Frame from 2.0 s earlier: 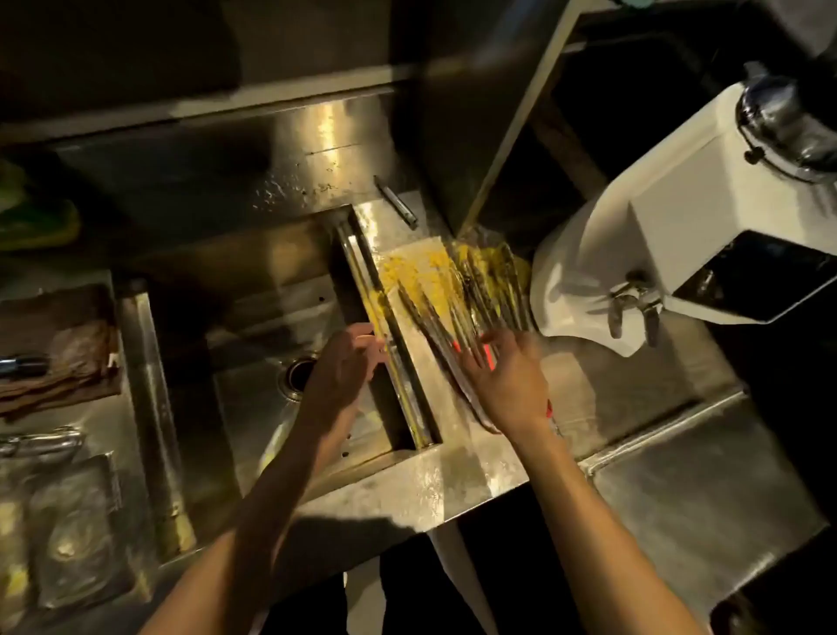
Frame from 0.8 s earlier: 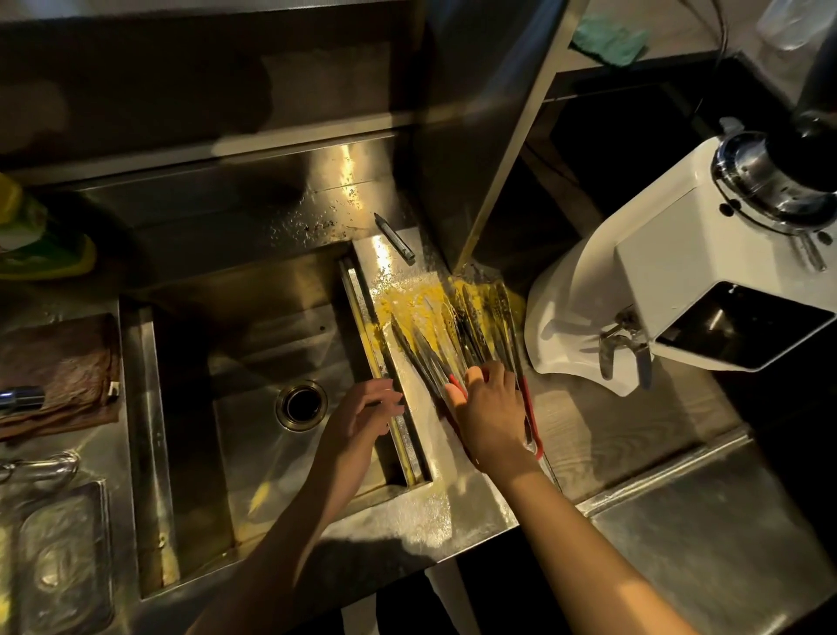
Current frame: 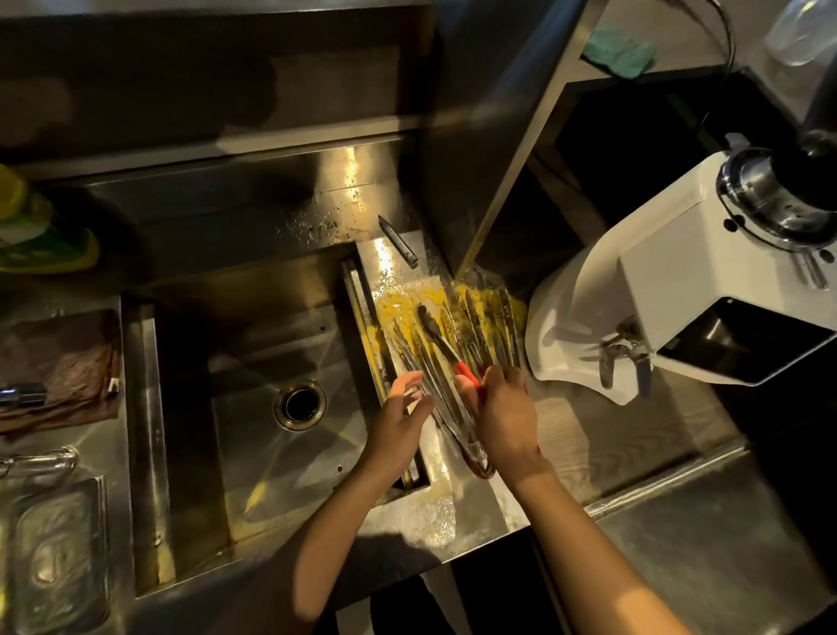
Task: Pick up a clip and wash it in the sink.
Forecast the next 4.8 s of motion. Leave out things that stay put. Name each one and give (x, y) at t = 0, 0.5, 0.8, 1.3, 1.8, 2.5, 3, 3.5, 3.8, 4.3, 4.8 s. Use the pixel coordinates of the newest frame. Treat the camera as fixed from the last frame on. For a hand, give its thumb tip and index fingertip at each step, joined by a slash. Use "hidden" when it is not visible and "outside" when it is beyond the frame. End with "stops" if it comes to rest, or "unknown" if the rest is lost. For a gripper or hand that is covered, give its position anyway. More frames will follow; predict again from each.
red-handled steel tongs: (456, 361) (393, 348) (281, 368) (109, 411) (74, 394) (136, 385) (179, 378) (172, 396) (176, 403) (110, 429) (126, 423)
brown cloth: (60, 367) (60, 367) (60, 367) (60, 367) (60, 367) (60, 367) (56, 364) (52, 361) (61, 431) (106, 423) (166, 420)
left hand: (431, 392)/(426, 368) (427, 410)/(428, 386) (243, 441)/(245, 421) outside outside (97, 462)/(105, 459) unknown
right hand: (462, 376)/(485, 386) (419, 375)/(425, 356) (331, 387)/(325, 379) (222, 401)/(228, 422) (196, 379)/(207, 402) (234, 385)/(230, 397) (249, 385)/(256, 387) (252, 399)/(251, 407) (261, 407)/(259, 421) (195, 423)/(222, 430) (192, 421)/(239, 411)

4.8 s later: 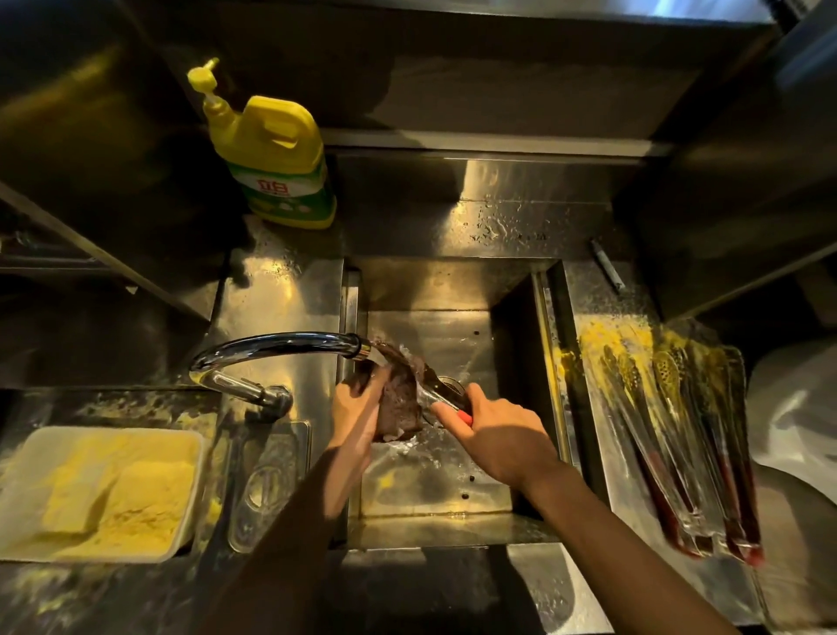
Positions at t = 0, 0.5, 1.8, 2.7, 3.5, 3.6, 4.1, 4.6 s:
red-handled steel tongs: (445, 399) (439, 405) (439, 391) (423, 400) (422, 400) (436, 393) (471, 390) (563, 361)
brown cloth: (395, 393) (393, 399) (395, 379) (396, 394) (381, 386) (381, 385) (384, 400) (448, 395)
left hand: (391, 363)/(376, 377) (370, 366)/(382, 384) (380, 382)/(399, 377) (396, 389)/(405, 384) (392, 362)/(418, 372) (405, 366)/(413, 387) (407, 374)/(398, 378) (487, 393)/(470, 379)
right hand: (437, 404)/(463, 404) (436, 425)/(457, 402) (445, 407)/(439, 378) (439, 404)/(435, 426) (417, 398)/(421, 409) (434, 395)/(440, 402) (472, 399)/(481, 399) (546, 387)/(543, 375)

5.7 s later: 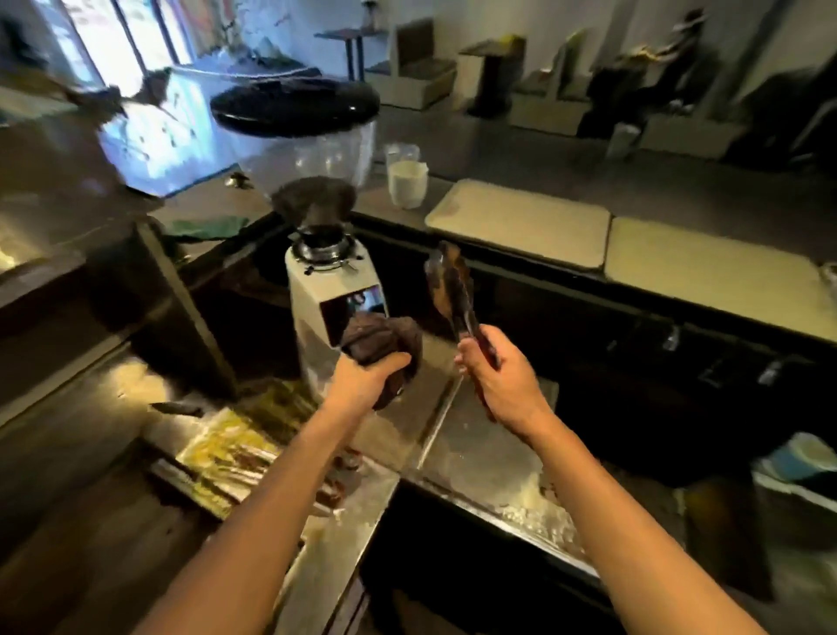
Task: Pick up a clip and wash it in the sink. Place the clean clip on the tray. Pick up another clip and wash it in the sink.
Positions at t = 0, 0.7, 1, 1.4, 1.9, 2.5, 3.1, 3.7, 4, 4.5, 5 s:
red-handled steel tongs: (471, 327) (821, 245) outside (804, 273) (822, 264) hidden hidden hidden hidden hidden hidden
brown cloth: (382, 346) (670, 259) (711, 256) (713, 267) (611, 267) (290, 426) (226, 486) (197, 498) (138, 540) outside outside
clear plastic tongs: (278, 469) (278, 469) (278, 469) (278, 469) (278, 469) (278, 469) (278, 469) (257, 454) (206, 456) (123, 601) outside
left hand: (407, 358)/(397, 334) (691, 272)/(686, 258) (736, 261)/(729, 251) (737, 266)/(728, 263) (633, 266)/(623, 262) (311, 424)/(307, 413) (240, 501)/(243, 486) (213, 516)/(218, 499) (156, 567)/(152, 550) outside outside
right hand: (456, 337)/(455, 337) (789, 243)/(784, 257) (805, 250)/(827, 267) (777, 274)/(806, 284) (674, 245)/(675, 244) (317, 384)/(316, 377) (274, 446)/(285, 434) (273, 462)/(277, 450) (233, 469)/(239, 469) (143, 585)/(177, 589) (106, 626)/(166, 613)

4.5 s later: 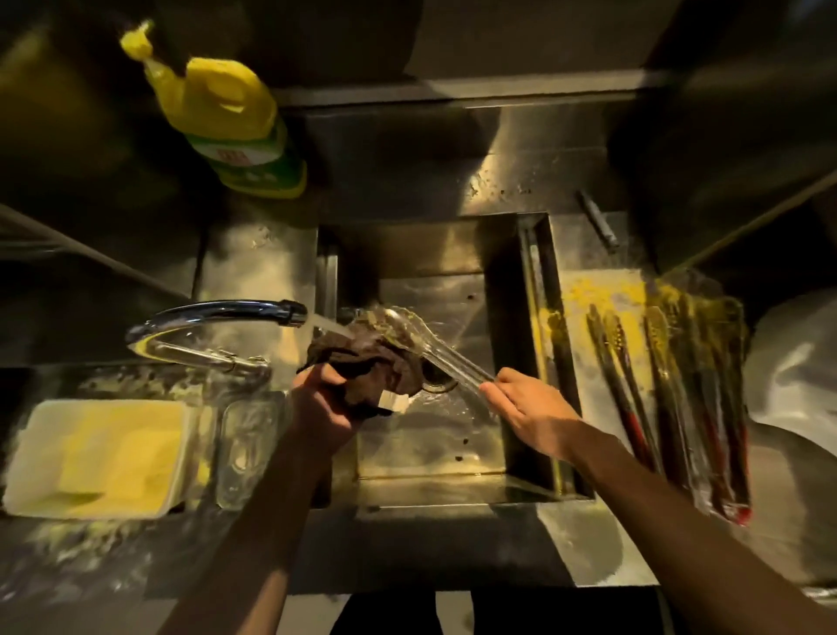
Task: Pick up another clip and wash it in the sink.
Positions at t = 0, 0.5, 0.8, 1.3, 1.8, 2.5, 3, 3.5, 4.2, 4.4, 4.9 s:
brown cloth: (366, 365) (355, 356) (352, 359) (357, 365) (327, 355) (370, 348) (359, 359) (365, 355) (348, 363) (353, 364) (351, 370)
clear plastic tongs: (447, 359) (418, 368) (422, 363) (430, 375) (435, 350) (410, 360) (419, 371) (419, 370) (421, 370) (426, 367) (468, 329)
left hand: (357, 367)/(352, 363) (368, 325)/(369, 331) (370, 334)/(363, 338) (370, 339)/(357, 331) (333, 361)/(354, 357) (378, 323)/(369, 317) (365, 351)/(354, 331) (379, 340)/(388, 328) (368, 366)/(361, 341) (369, 363)/(365, 342) (364, 355)/(364, 355)
right hand: (481, 384)/(492, 412) (440, 384)/(469, 416) (439, 381)/(474, 407) (446, 390)/(492, 406) (472, 373)/(488, 409) (442, 375)/(481, 405) (453, 375)/(501, 395) (427, 382)/(469, 410) (436, 380)/(491, 391) (443, 377)/(500, 387) (500, 358)/(531, 390)

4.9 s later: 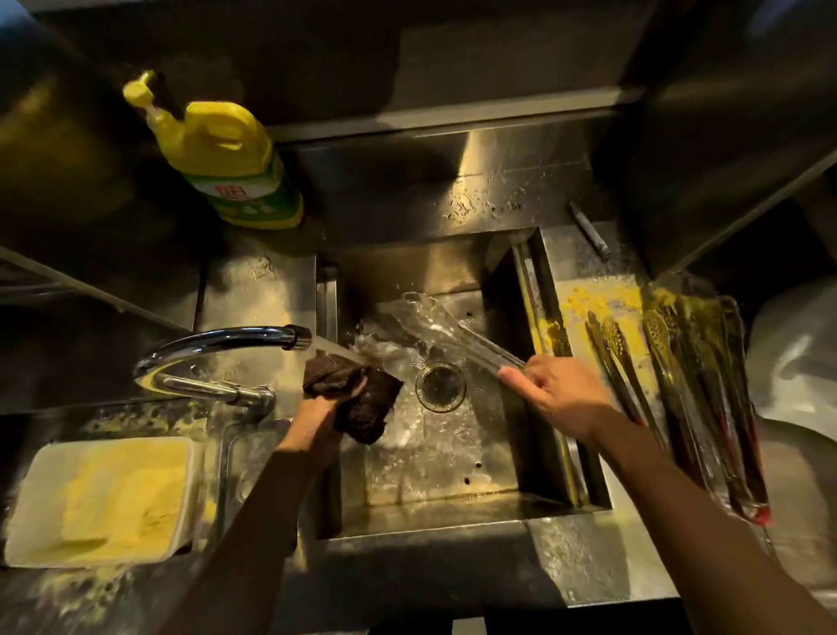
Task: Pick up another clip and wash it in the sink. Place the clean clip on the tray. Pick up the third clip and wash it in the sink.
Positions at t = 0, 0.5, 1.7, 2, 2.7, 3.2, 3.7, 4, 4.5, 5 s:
brown cloth: (356, 393) (456, 378) hidden hidden hidden hidden hidden outside (694, 443) (670, 409)
clear plastic tongs: (471, 343) (560, 310) hidden hidden hidden hidden hidden hidden hidden hidden
left hand: (368, 376)/(368, 377) (487, 373)/(483, 360) unknown
right hand: (505, 370)/(538, 400) (587, 369)/(562, 386) unknown

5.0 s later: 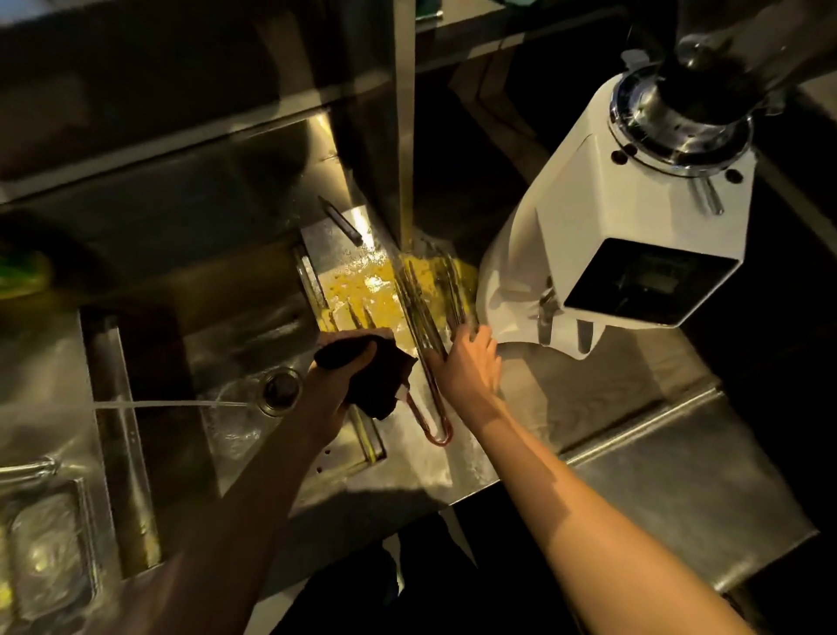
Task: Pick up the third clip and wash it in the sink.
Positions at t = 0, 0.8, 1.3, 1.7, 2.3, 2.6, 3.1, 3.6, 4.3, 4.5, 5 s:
brown cloth: (369, 368) (340, 377) (340, 384) (347, 377) (346, 364) (295, 369) (107, 436) (105, 427) (103, 437) (111, 437) (102, 437)
perforated steel tongs: (447, 314) (448, 329) (444, 330) (445, 331) (442, 326) (382, 319) (206, 400) (170, 410) (173, 408) (178, 414) (177, 419)
left hand: (375, 348)/(375, 343) (351, 370)/(357, 357) (346, 382)/(353, 365) (356, 371)/(364, 358) (349, 349)/(359, 338) (281, 349)/(305, 336) (128, 430)/(132, 432) (99, 414)/(128, 406) (124, 422)/(124, 414) (110, 403)/(103, 402) (114, 404)/(112, 413)
right hand: (430, 345)/(460, 334) (438, 347)/(454, 366) (437, 351)/(453, 349) (444, 376)/(454, 351) (436, 348)/(444, 319) (383, 359)/(399, 358) (236, 412)/(259, 440) (180, 426)/(225, 441) (185, 421)/(234, 426) (185, 427)/(234, 431) (187, 430)/(234, 434)

